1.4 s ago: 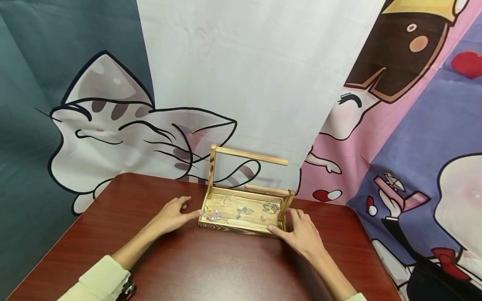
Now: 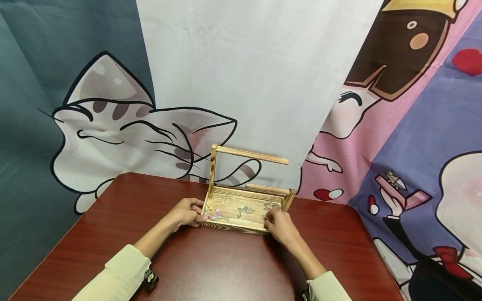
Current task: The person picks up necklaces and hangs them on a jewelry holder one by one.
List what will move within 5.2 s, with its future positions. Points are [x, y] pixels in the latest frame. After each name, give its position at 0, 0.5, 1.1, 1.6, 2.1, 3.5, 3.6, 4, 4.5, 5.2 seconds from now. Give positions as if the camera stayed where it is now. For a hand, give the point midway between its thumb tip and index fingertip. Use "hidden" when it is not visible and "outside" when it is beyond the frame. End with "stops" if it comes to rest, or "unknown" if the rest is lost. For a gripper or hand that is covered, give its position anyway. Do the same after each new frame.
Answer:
right hand: [266, 222] [263, 222] [261, 221] [263, 216] [263, 213] [255, 224] [255, 224] [257, 219] [259, 215] [260, 212]

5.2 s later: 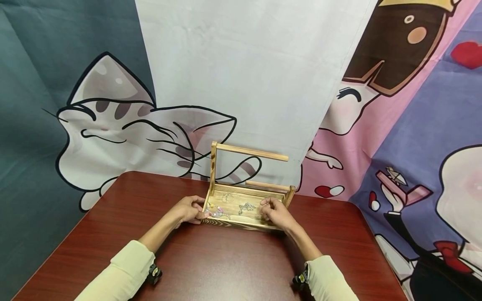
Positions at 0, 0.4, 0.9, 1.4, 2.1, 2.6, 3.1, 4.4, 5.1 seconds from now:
thin necklace with small white pendant: [263, 213] [263, 213] [262, 213] [264, 214] [267, 214] [272, 205] [275, 197] [291, 171] [286, 167]
right hand: [261, 209] [263, 208] [264, 210] [263, 205] [260, 193] [268, 183] [272, 175] [290, 147] [284, 146]

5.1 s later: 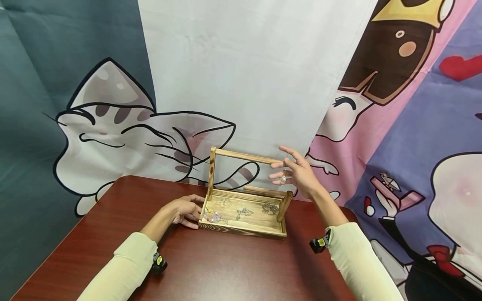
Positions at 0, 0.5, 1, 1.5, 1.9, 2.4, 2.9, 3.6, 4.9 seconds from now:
thin necklace with small white pendant: [284, 172] [280, 172] [280, 171] [269, 171] [257, 173] [244, 174] [233, 176] [222, 177] hidden
right hand: [282, 151] [277, 150] [276, 150] [264, 151] [252, 152] [237, 155] [225, 159] [212, 164] [216, 181]

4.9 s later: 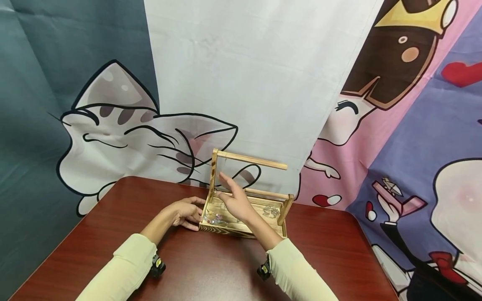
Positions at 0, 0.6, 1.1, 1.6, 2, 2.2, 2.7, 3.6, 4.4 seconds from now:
right hand: [217, 183] [224, 201] [237, 212] [243, 215] [244, 216] [241, 216] [244, 219] [248, 209] [247, 213]

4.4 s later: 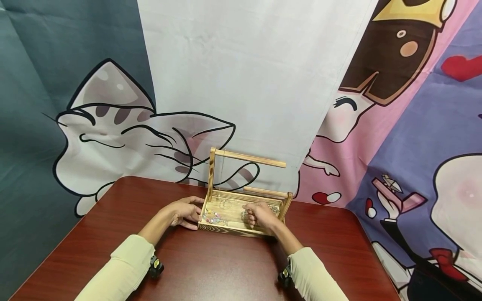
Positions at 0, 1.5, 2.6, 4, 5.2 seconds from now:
silver chain necklace: [246, 215] [254, 202] [270, 183] [288, 166] [261, 172]
right hand: [246, 212] [248, 188] [267, 161] [289, 142] [259, 153]

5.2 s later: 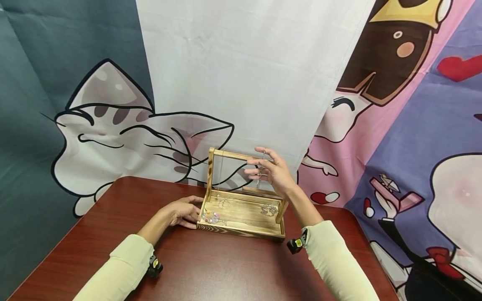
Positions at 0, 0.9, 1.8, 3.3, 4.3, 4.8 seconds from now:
silver chain necklace: [260, 171] [240, 173] [230, 175] stops
necklace with colorful beads: [212, 217] [212, 217] [212, 217] [212, 217] [211, 219] [226, 218]
right hand: [257, 153] [234, 158] [224, 167] [223, 200] [213, 222] [231, 222]

